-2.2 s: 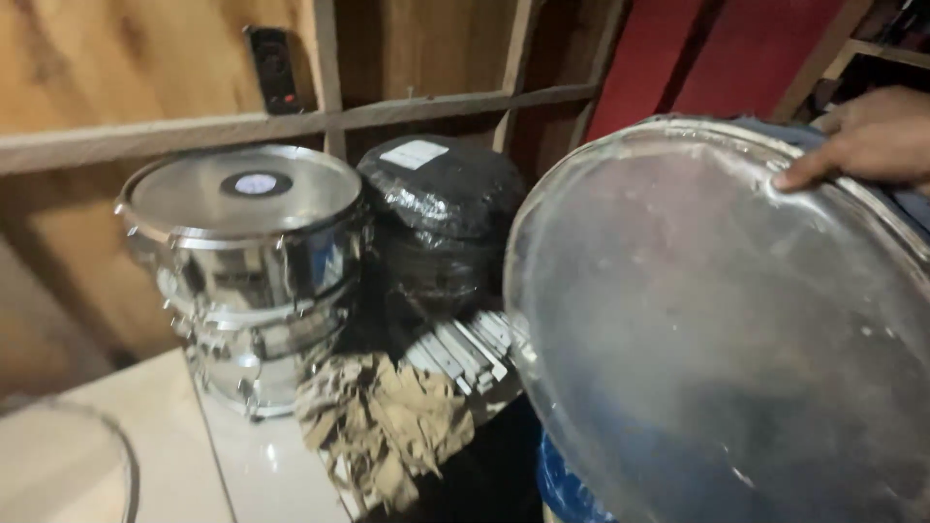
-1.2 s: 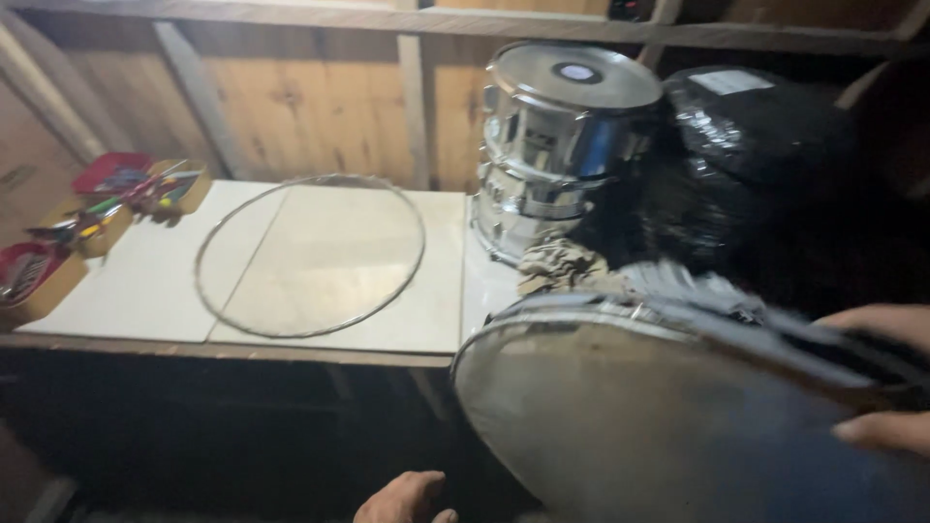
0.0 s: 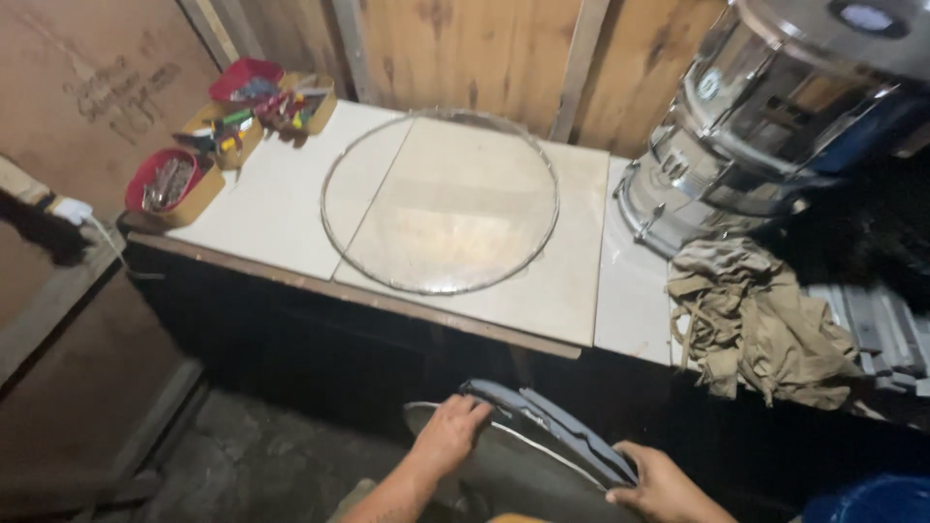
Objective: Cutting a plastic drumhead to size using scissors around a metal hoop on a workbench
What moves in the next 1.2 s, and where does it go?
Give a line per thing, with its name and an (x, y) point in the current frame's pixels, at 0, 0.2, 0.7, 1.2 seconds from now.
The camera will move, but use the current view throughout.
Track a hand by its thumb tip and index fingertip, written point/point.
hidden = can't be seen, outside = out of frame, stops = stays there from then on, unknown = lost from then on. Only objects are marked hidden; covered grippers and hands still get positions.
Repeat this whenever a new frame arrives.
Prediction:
dark gray split metal hoop: (549, 447) (549, 456) (538, 449) (506, 449)
cloudy drumhead with silver rim: (509, 472) (445, 467) (362, 438) (335, 418)
left hand: (476, 430)/(490, 410) (459, 457)/(461, 450) (367, 408)/(378, 405) (307, 408)/(311, 399)
right hand: (606, 497)/(608, 455) (601, 497)/(598, 465) (581, 480)/(575, 449) (555, 471)/(558, 458)

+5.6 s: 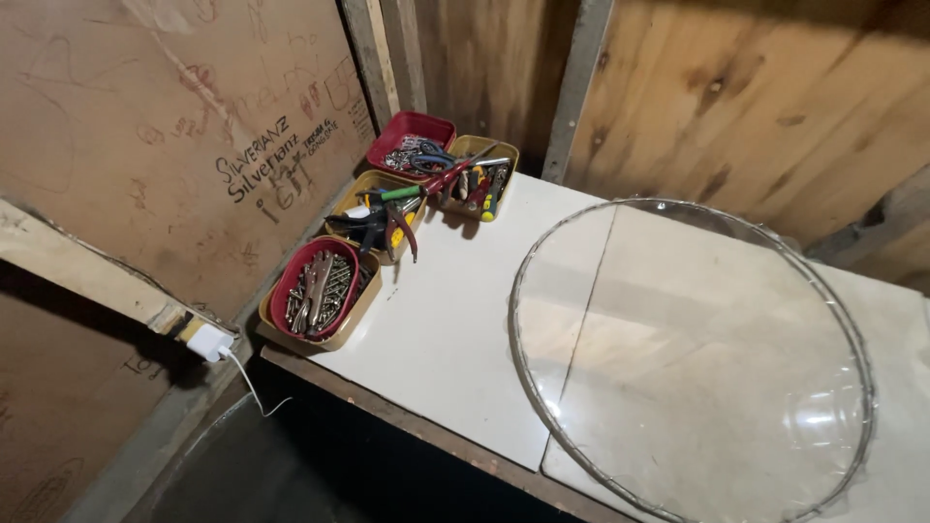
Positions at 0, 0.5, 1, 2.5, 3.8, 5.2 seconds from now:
cloudy drumhead with silver rim: hidden hidden (247, 520) outside stops

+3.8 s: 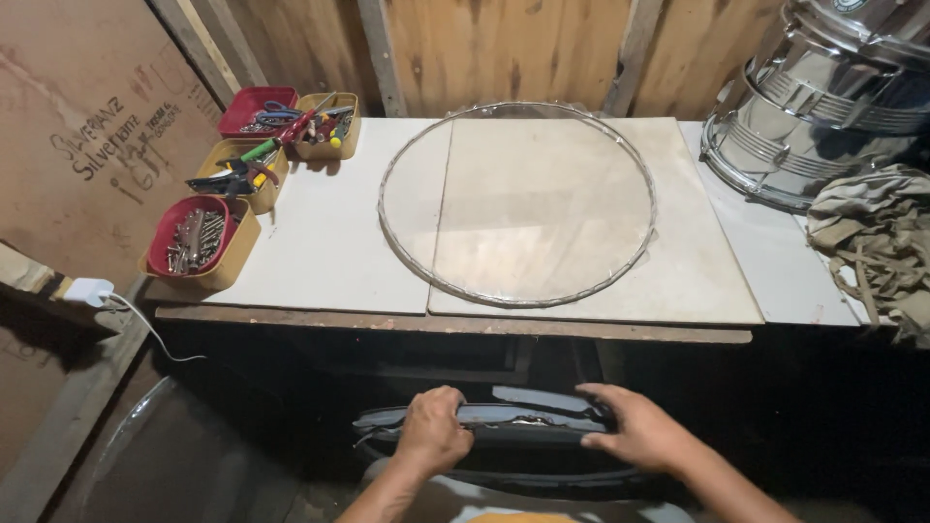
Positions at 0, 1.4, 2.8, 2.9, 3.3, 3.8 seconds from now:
dark gray split metal hoop: (501, 443) (528, 452) (530, 470) (527, 469) (542, 479) (576, 480)
dark translucent drumhead: (501, 453) (523, 457) (526, 466) (517, 458) (489, 440) (530, 405)
left hand: (459, 427)/(460, 409) (465, 440)/(467, 434) (438, 433)/(444, 419) (440, 421)/(435, 403) (470, 386)/(467, 384) (486, 435)/(490, 406)
right hand: (586, 441)/(578, 388) (547, 439)/(536, 425) (596, 454)/(604, 453) (601, 460)/(607, 458) (590, 477)/(595, 456) (589, 466)/(587, 448)

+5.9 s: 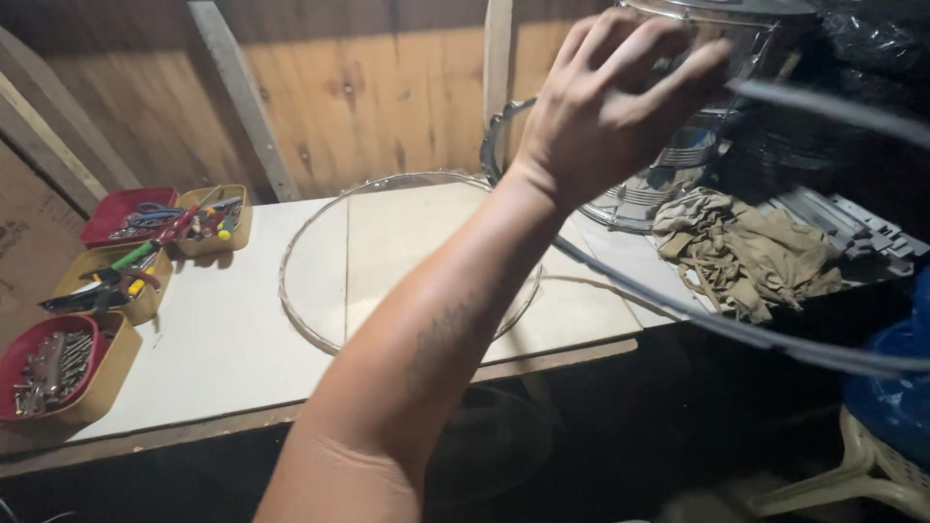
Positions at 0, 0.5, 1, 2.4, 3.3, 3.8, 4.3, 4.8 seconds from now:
clear plastic drumhead with thin metal rim: (400, 261) (412, 266) (396, 324) (464, 374) (470, 312) stops
dark gray split metal hoop: hidden hidden (702, 206) (471, 248) (475, 293) (483, 291) (487, 295) (482, 300)
left hand: (715, 90)/(724, 42) (451, 377)/(428, 330) (391, 443)/(391, 418) (516, 485)/(522, 511) (474, 410)/(468, 390) (442, 410)/(431, 376) (426, 392)/(424, 391) (418, 339)/(396, 354)

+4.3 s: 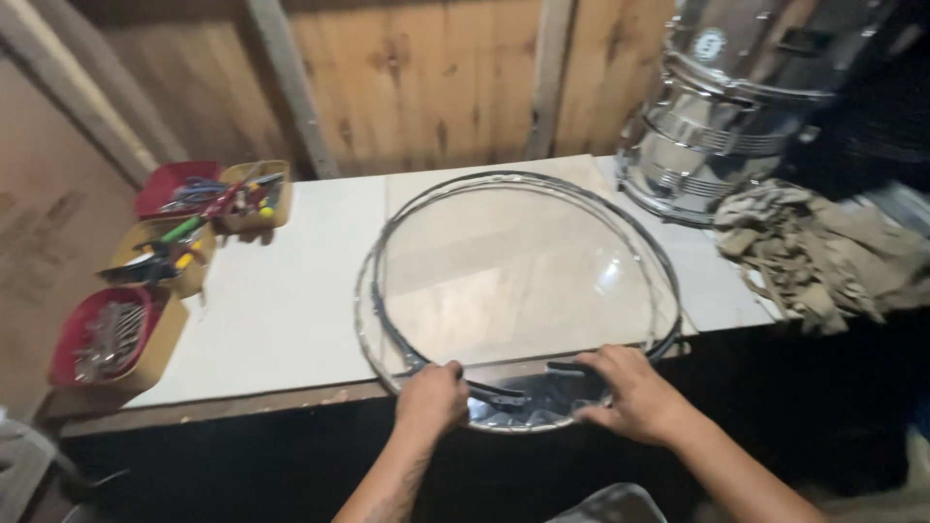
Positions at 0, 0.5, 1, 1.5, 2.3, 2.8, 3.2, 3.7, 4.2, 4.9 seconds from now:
clear plastic drumhead with thin metal rim: (511, 305) (511, 305) (511, 305) (511, 305) (496, 311) stops
dark gray split metal hoop: (526, 288) (521, 293) (515, 302) (505, 310) (496, 314) stops
left hand: (459, 383)/(456, 381) (455, 332)/(431, 344) (420, 367)/(407, 386) (391, 394)/(358, 383) (411, 417)/(387, 407) (411, 417)/(371, 406) (410, 419)/(382, 405) (411, 418)/(386, 406) (385, 428)/(375, 412) (441, 464)/(441, 430)
right hand: (579, 418)/(579, 358) (593, 422)/(563, 394) (584, 420)/(567, 413) (578, 430)/(565, 426) (576, 434)/(562, 431) (600, 414)/(614, 413) (565, 423)/(587, 418) (575, 419)/(576, 425) (583, 424)/(583, 433) (577, 439)/(578, 448)

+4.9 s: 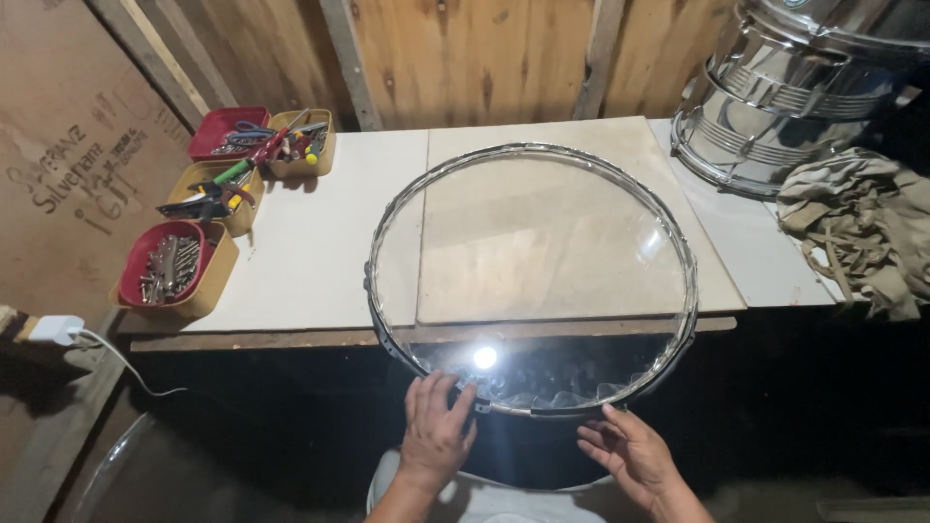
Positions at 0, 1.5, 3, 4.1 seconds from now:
clear plastic drumhead with thin metal rim: (532, 278) (559, 241) (461, 112) (524, 151)
dark gray split metal hoop: (532, 280) (559, 247) (463, 53) hidden
left hand: (469, 418)/(471, 385) (574, 337)/(597, 303) (346, 25)/(333, 58) unknown
right hand: (607, 407)/(607, 417) (602, 333)/(639, 390) (523, 338)/(532, 308) (616, 391)/(644, 377)

